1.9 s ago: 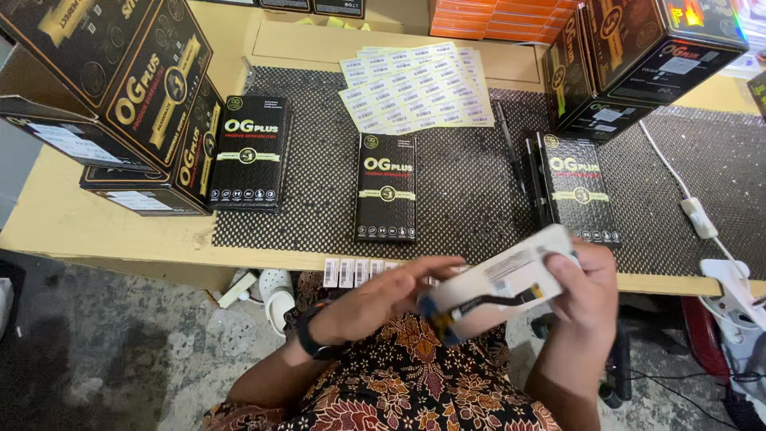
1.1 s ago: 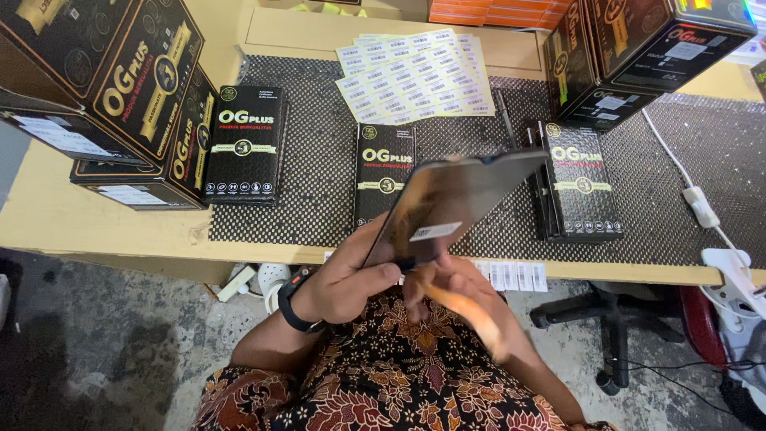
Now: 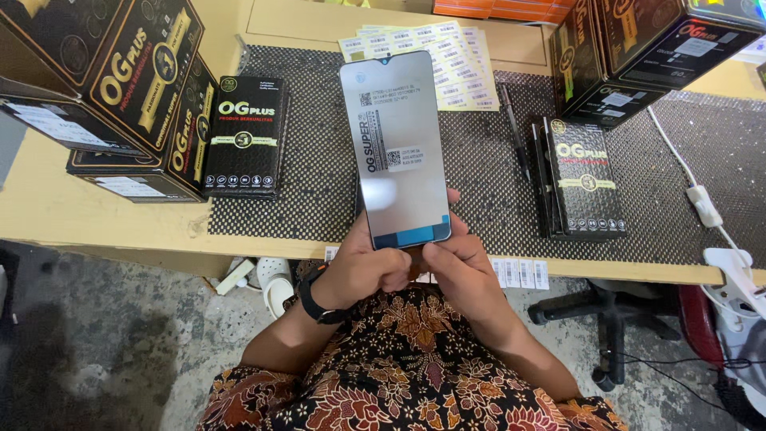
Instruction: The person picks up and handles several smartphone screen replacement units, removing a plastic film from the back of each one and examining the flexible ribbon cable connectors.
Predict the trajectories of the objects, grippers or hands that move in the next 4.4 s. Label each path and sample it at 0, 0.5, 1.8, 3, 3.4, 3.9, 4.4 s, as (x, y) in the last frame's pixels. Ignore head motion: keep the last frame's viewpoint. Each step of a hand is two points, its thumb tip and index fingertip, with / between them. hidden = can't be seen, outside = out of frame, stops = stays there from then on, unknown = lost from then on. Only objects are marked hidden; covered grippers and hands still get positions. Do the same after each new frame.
phone screen with orange ribbon cable: (395, 151) (341, 121) (405, 157) (503, 278) (506, 207) (496, 204) (460, 175)
clear printed protective film: hidden hidden hidden hidden (506, 207) (496, 204) (446, 202)
left hand: (408, 264)/(423, 214) (379, 221)/(382, 145) (422, 223)/(428, 211) (417, 317)/(480, 260) (409, 230)/(440, 246) (442, 277)/(443, 277) (438, 260)/(436, 237)
right hand: (424, 242)/(409, 261) (433, 300)/(427, 274) (448, 247)/(464, 211) (551, 232)/(557, 187) (587, 187)/(602, 180) (592, 178)/(595, 165) (457, 239)/(455, 246)

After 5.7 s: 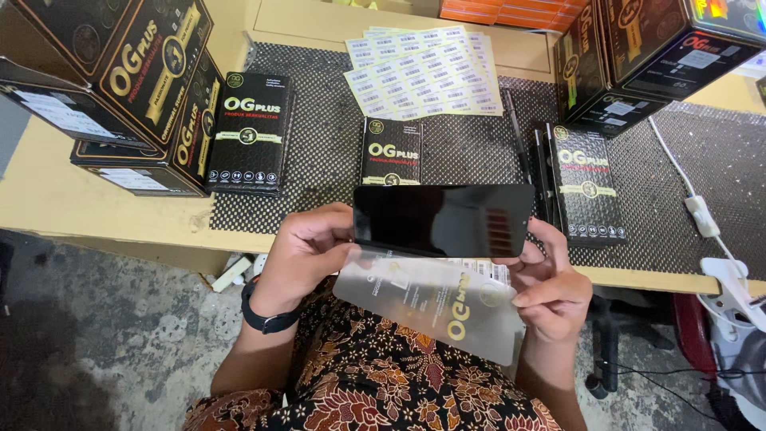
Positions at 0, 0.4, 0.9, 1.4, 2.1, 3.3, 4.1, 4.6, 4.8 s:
phone screen with orange ribbon cable: (444, 220) (447, 222) (450, 227) (458, 237) (452, 230) (457, 180) (441, 170) (455, 182) (462, 186)
clear printed protective film: (431, 299) (439, 291) (450, 228) (458, 240) (453, 214) (457, 180) (441, 170) (455, 182) (462, 186)
left hand: (364, 249)/(372, 227) (366, 246)/(370, 226) (371, 246)/(379, 229) (375, 248)/(386, 215) (364, 208)/(375, 209) (401, 225)/(408, 205) (416, 243)/(408, 222) (435, 252)/(429, 232) (435, 252)/(425, 234)
right hand: (522, 316)/(520, 309) (538, 300)/(535, 292) (531, 251)/(545, 237) (535, 274)/(539, 271) (544, 222)/(543, 221) (488, 288)/(487, 241) (480, 255)/(464, 218) (446, 237)/(439, 224) (451, 236)/(441, 234)

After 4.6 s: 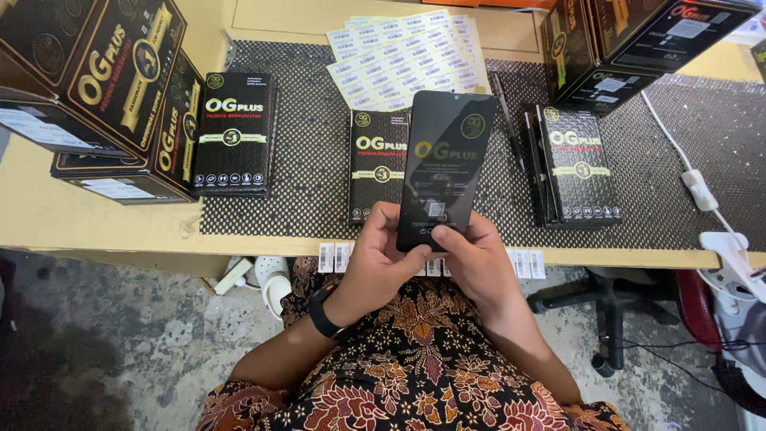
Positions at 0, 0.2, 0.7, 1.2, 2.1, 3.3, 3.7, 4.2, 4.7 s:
phone screen with orange ribbon cable: (443, 171) (450, 175) (448, 176) (445, 188) (438, 196) (429, 195) (440, 192) (442, 190) (452, 180)
clear printed protective film: (443, 171) (450, 175) (448, 176) (445, 188) (438, 196) (429, 195) (440, 192) (442, 190) (452, 180)
left hand: (427, 244)/(419, 225) (427, 244)/(415, 226) (428, 245)/(415, 225) (437, 245)/(428, 200) (432, 230)/(433, 197) (388, 210)/(414, 193) (404, 215)/(416, 185) (396, 218)/(417, 193) (381, 204)/(422, 190)
right hand: (438, 228)/(430, 216) (442, 227)/(432, 225) (451, 219)/(425, 232) (425, 248)/(413, 241) (417, 254)/(408, 241) (422, 253)/(410, 238) (425, 250)/(414, 230) (430, 249)/(422, 229) (438, 245)/(432, 222)

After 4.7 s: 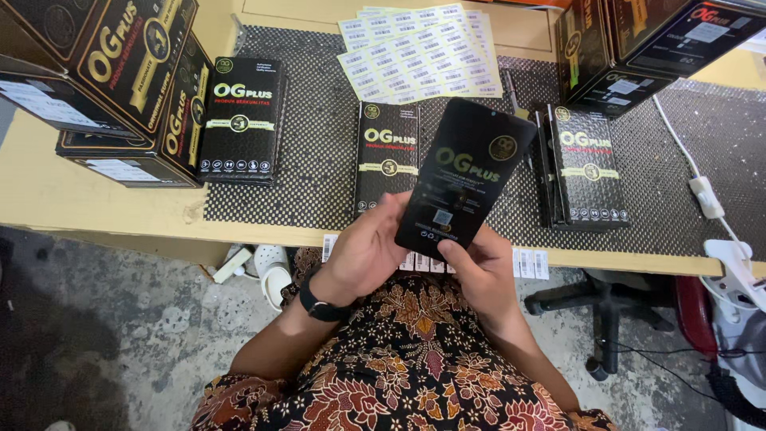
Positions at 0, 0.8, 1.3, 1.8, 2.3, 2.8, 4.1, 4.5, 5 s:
phone screen with orange ribbon cable: (463, 178) (457, 183) (443, 197) (406, 167) (389, 156) (384, 161) (419, 184) (393, 167) (530, 207)
clear printed protective film: (463, 178) (457, 183) (443, 197) hidden hidden hidden hidden hidden (530, 207)
small white barcode sticker: (540, 263) (540, 263) (540, 263) (540, 263) (540, 263) (541, 266) (417, 217) (404, 203) hidden
left hand: (391, 199)/(432, 186) (392, 201)/(430, 189) (401, 205)/(409, 180) (420, 230)/(427, 168) (394, 224)/(423, 186) (401, 247)/(420, 191) (414, 263)/(429, 212) (415, 247)/(431, 191) (461, 260)/(490, 187)
right hand: (445, 243)/(441, 219) (445, 248)/(441, 227) (432, 253)/(423, 236) (398, 250)/(412, 193) (461, 284)/(464, 255) (569, 293)/(552, 279) (428, 214)/(492, 158) (435, 276)/(454, 216) (490, 249)/(482, 246)

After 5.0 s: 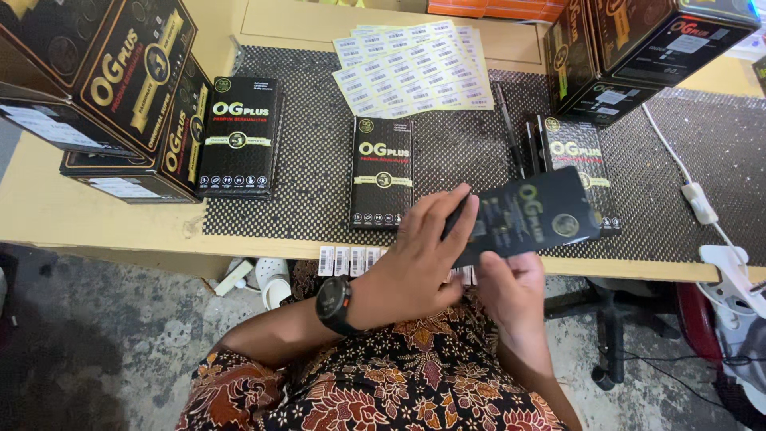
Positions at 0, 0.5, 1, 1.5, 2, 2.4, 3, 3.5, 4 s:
phone screen with orange ribbon cable: (522, 218) (599, 222) (542, 212) (513, 207) hidden hidden hidden hidden hidden
black OG Plus screen box: (383, 172) (363, 201) (343, 215) (403, 223) (457, 231) (488, 218) (572, 174) (579, 176) (579, 176)
black OG Plus screen box: (238, 134) (238, 134) (238, 134) (238, 134) (238, 134) (238, 134) (243, 152) (404, 233) (415, 254)
clear printed protective film: (522, 218) (599, 222) (542, 212) (513, 207) hidden hidden hidden hidden hidden
left hand: (455, 271)/(480, 200) (376, 235)/(355, 235) (386, 248)/(387, 169) (442, 254)/(467, 179) (501, 271)/(490, 173) (466, 295)/(436, 164) (240, 195)/(240, 177) (336, 244)/(349, 237) (387, 286)/(389, 220)
right hand: (485, 260)/(477, 257) (561, 244)/(579, 225) (512, 244)/(523, 221) (488, 234)/(482, 199) (461, 323)/(489, 203) (473, 245)/(500, 204) (580, 176)/(608, 155) (517, 244)/(518, 219) (488, 258)/(481, 255)

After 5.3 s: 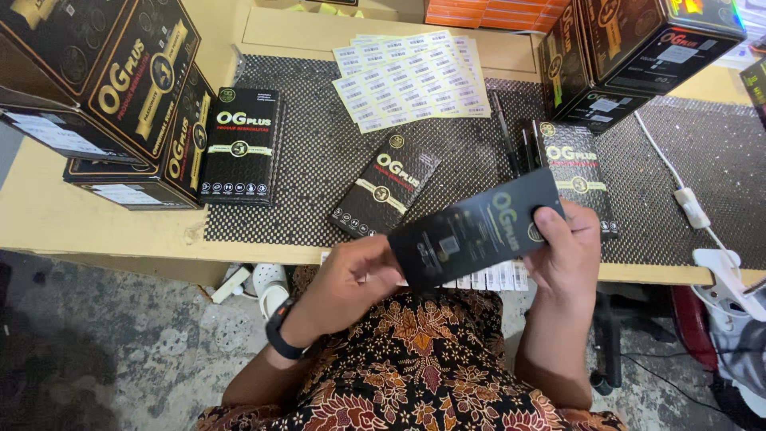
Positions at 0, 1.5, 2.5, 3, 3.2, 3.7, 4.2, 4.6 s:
phone screen with orange ribbon cable: (476, 230) (459, 193) (395, 180) (399, 179) (400, 179) (398, 178) (379, 169) (340, 151)
left hand: (401, 272)/(422, 248) (411, 233)/(431, 188) (407, 271)/(363, 173) (405, 263)/(370, 175) (406, 263)/(375, 183) (404, 268)/(377, 181) (391, 264)/(357, 177) (366, 241)/(321, 162)
right hand: (539, 220)/(534, 225) (445, 251)/(437, 244) (410, 287)/(405, 258) (417, 271)/(407, 269) (418, 265)/(409, 268) (423, 264)/(407, 268) (411, 284)/(406, 280) (440, 312)/(434, 290)

